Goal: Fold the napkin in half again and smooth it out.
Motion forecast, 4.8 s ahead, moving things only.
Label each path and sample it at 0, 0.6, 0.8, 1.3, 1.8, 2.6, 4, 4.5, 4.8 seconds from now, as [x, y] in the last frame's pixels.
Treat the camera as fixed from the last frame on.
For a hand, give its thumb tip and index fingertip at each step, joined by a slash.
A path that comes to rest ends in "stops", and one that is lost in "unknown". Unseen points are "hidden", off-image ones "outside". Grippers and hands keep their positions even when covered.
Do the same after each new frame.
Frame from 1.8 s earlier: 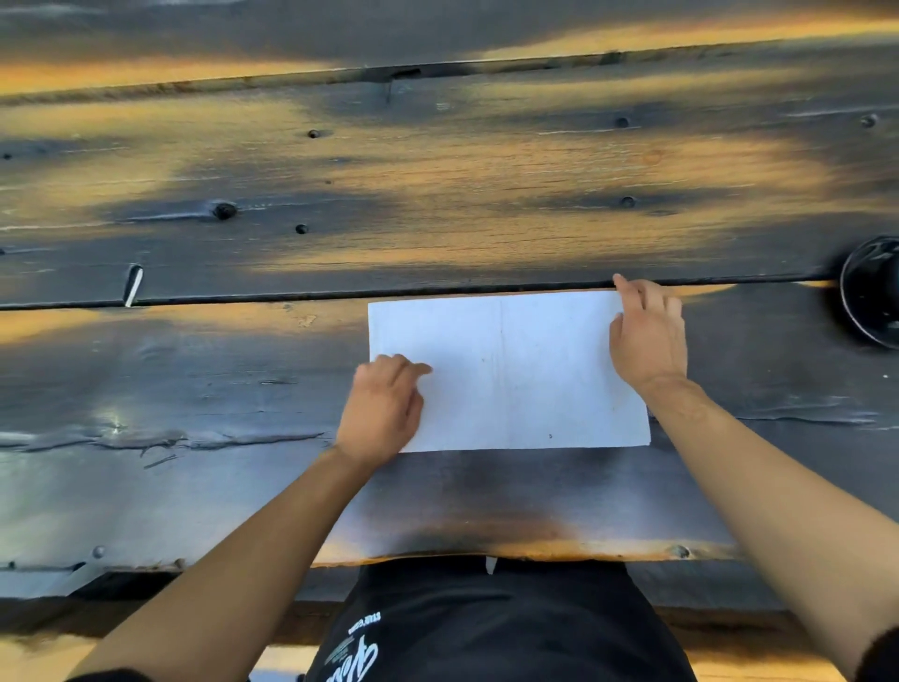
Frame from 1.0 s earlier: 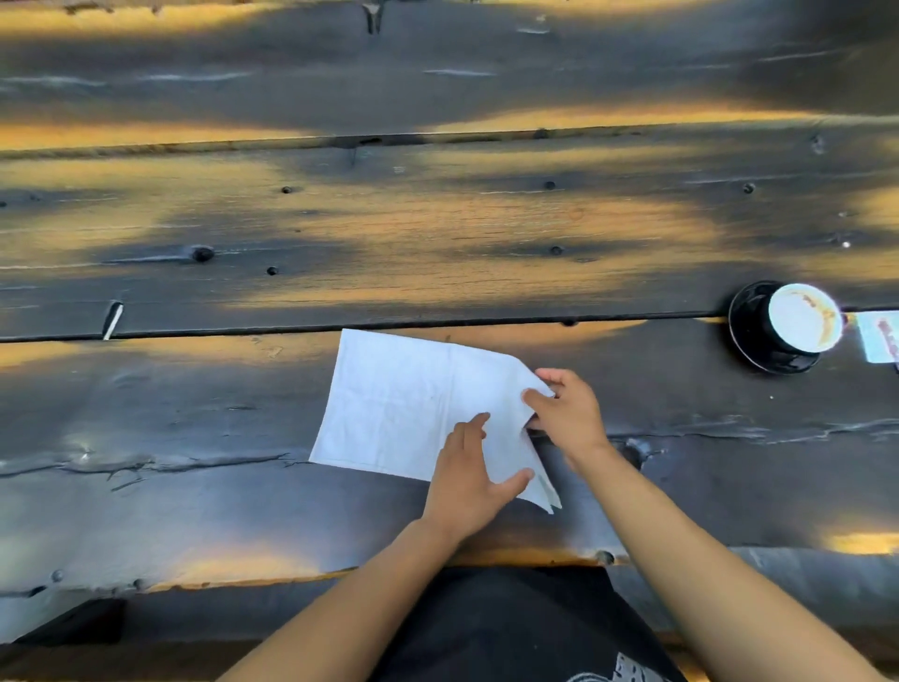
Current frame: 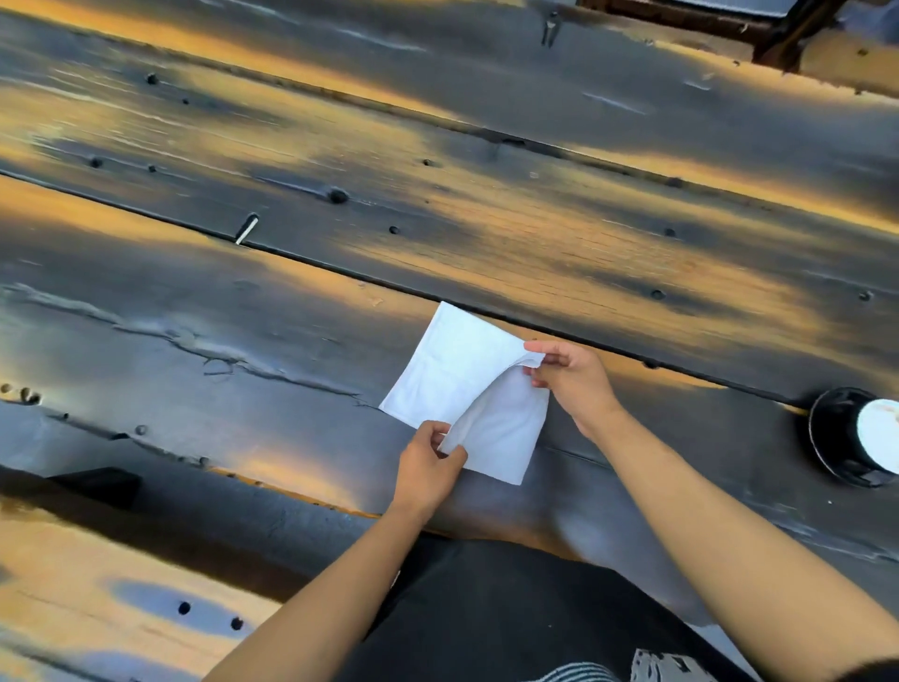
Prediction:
white cloth napkin: [471, 391] [466, 381] [463, 380] [453, 380] [468, 373] [468, 379] stops
left hand: [460, 449]/[454, 437] [423, 413]/[405, 393] [409, 405]/[396, 396] [395, 407]/[384, 411] [458, 374]/[469, 346] [462, 361]/[450, 317] [464, 365]/[451, 319] [430, 321]/[422, 301] [438, 320]/[440, 298]
right hand: [539, 374]/[526, 349] [489, 309]/[489, 317] [471, 306]/[471, 312] [459, 298]/[465, 304] [486, 370]/[490, 344] [489, 371]/[526, 342] [487, 366]/[526, 341] [530, 366]/[545, 359] [532, 366]/[541, 360]

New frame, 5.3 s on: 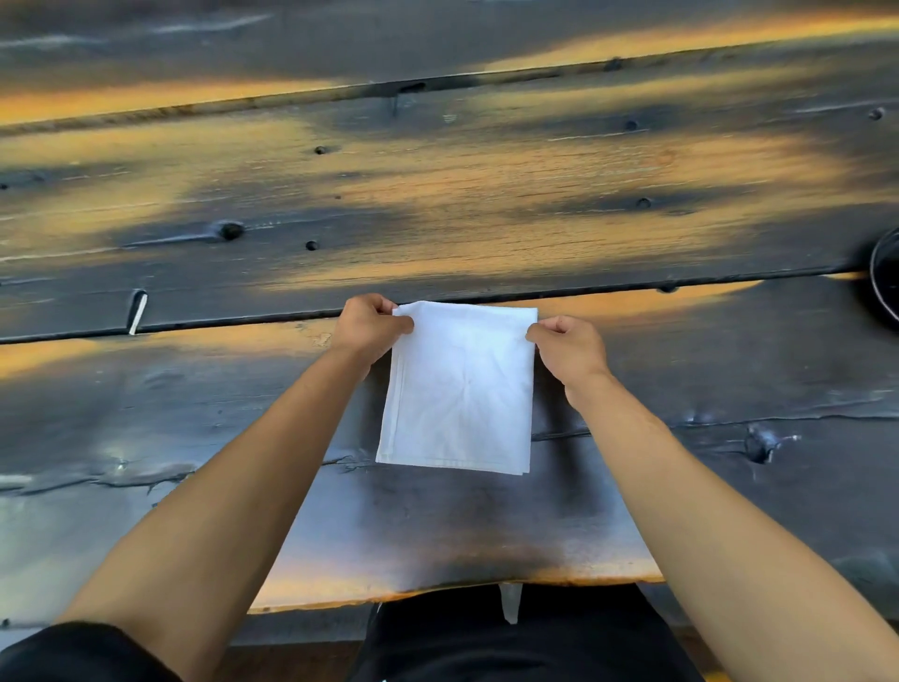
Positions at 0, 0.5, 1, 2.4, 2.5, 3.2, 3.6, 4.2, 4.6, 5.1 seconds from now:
white cloth napkin: [461, 387] [456, 379] [461, 356] [460, 379] [460, 379] [473, 365] [493, 359] [474, 360] [498, 352] [472, 361]
left hand: [406, 330]/[396, 321] [401, 319]/[396, 310] [386, 305]/[387, 324] [396, 391]/[394, 347] [397, 394]/[395, 348] [421, 382]/[416, 334] [430, 387]/[415, 333] [423, 382]/[409, 334] stops
right hand: [532, 335]/[532, 339] [519, 335]/[521, 338] [527, 306]/[524, 314] [517, 411]/[509, 365] [516, 411]/[514, 363] [548, 378]/[530, 334] [413, 354]/[422, 316] [499, 358]/[521, 308] [416, 349]/[434, 304] [498, 354]/[517, 305]

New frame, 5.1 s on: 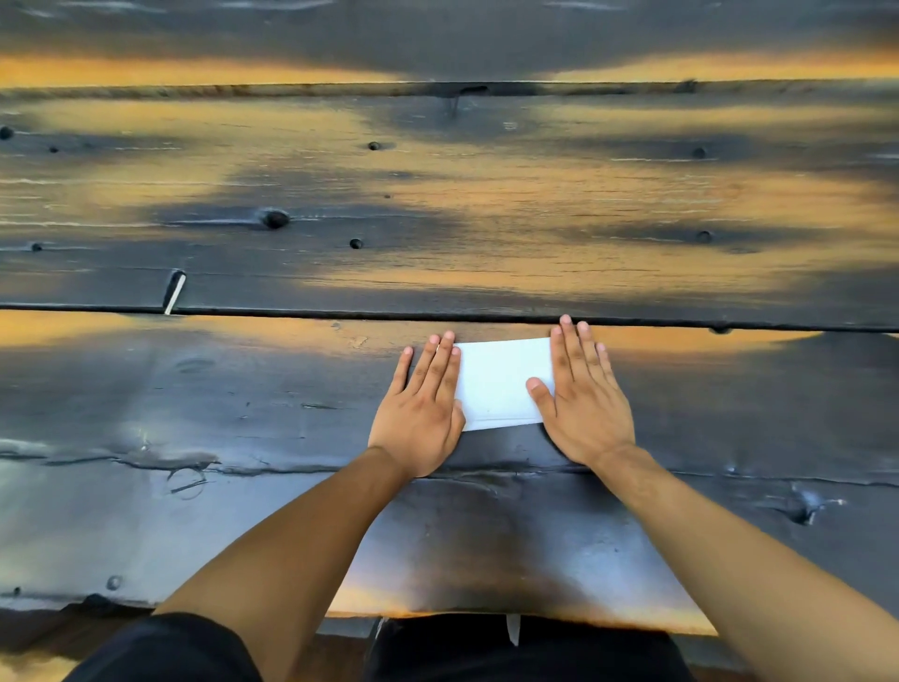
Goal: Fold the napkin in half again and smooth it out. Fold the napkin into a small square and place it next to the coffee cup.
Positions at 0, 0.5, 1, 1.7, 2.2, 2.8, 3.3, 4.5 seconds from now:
white cloth napkin: [508, 382] [540, 378] [512, 381] [495, 401] [501, 404] [514, 396] [521, 387] [504, 375]
left hand: [455, 400]/[448, 348] [458, 398]/[450, 349] [459, 399]/[449, 348] [439, 415]/[437, 398] [442, 438]/[446, 406] [471, 420]/[481, 404] [479, 372]/[479, 381] [387, 363]/[360, 333]
right hand: [536, 379]/[561, 331] [469, 375]/[478, 326] [541, 376]/[573, 328] [528, 454]/[492, 414] [526, 472]/[512, 435] [541, 440]/[532, 412] [549, 395]/[546, 393] [501, 369]/[521, 327]

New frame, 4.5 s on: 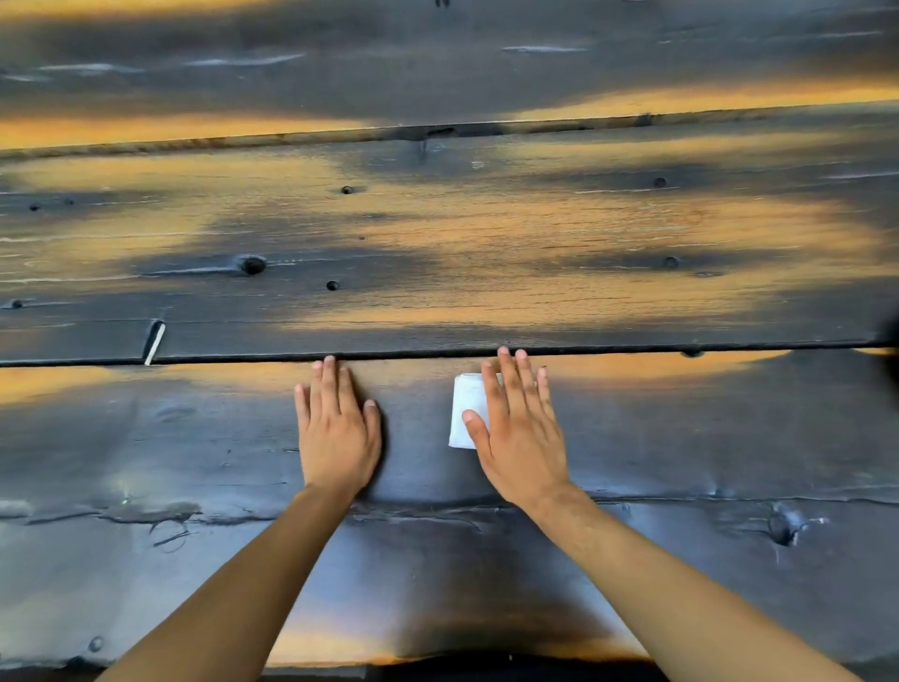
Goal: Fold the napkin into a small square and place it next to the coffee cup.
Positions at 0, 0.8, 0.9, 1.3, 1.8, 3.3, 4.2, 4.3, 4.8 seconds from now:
white cloth napkin: [480, 411] [492, 404] [526, 400] [524, 397] [482, 409] [497, 409] [548, 485] [579, 490] [764, 515]
left hand: [366, 404]/[339, 374] [359, 410]/[329, 372] [359, 410]/[329, 370] [361, 410]/[330, 369] [361, 413]/[328, 370] [430, 393]/[430, 401] [508, 483]/[514, 476] [529, 488]/[539, 480] [717, 532]/[722, 517]
right hand: [477, 406]/[495, 362] [463, 393]/[475, 344] [447, 388]/[461, 337] [440, 393]/[462, 335] [476, 384]/[486, 339] [556, 406]/[554, 404] [594, 496]/[585, 490] [622, 499]/[613, 492] [814, 508]/[800, 497]

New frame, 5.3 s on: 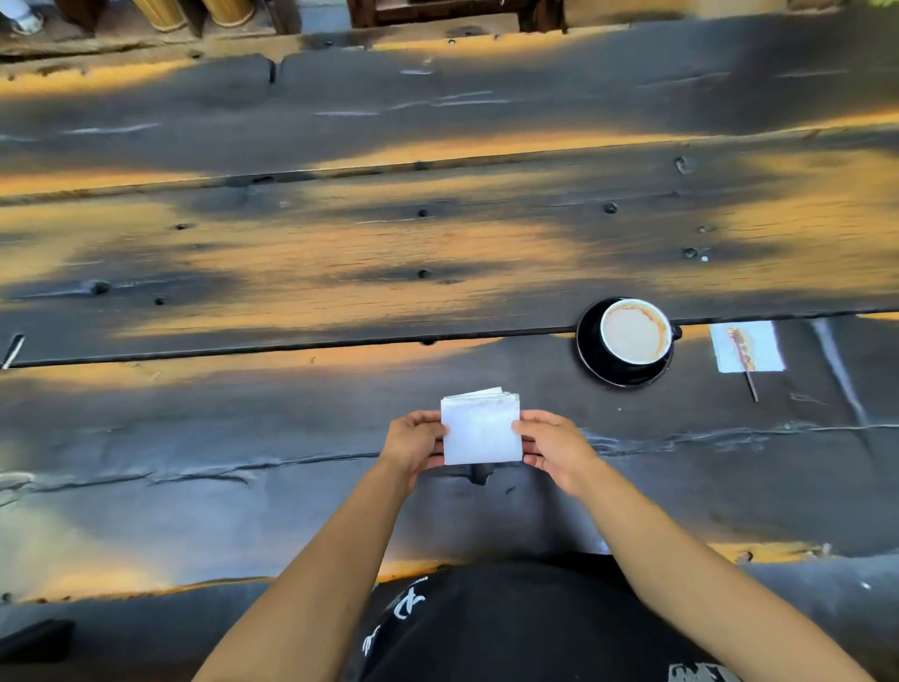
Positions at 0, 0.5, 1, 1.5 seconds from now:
white cloth napkin: [482, 427] [503, 422] [537, 395] [522, 338]
left hand: [443, 434]/[446, 424] [468, 427]/[471, 416] [498, 404]/[498, 399] [488, 339]/[490, 335]
right hand: [516, 428]/[509, 419] [538, 422]/[532, 417] [571, 393]/[564, 395] [550, 349]/[548, 355]

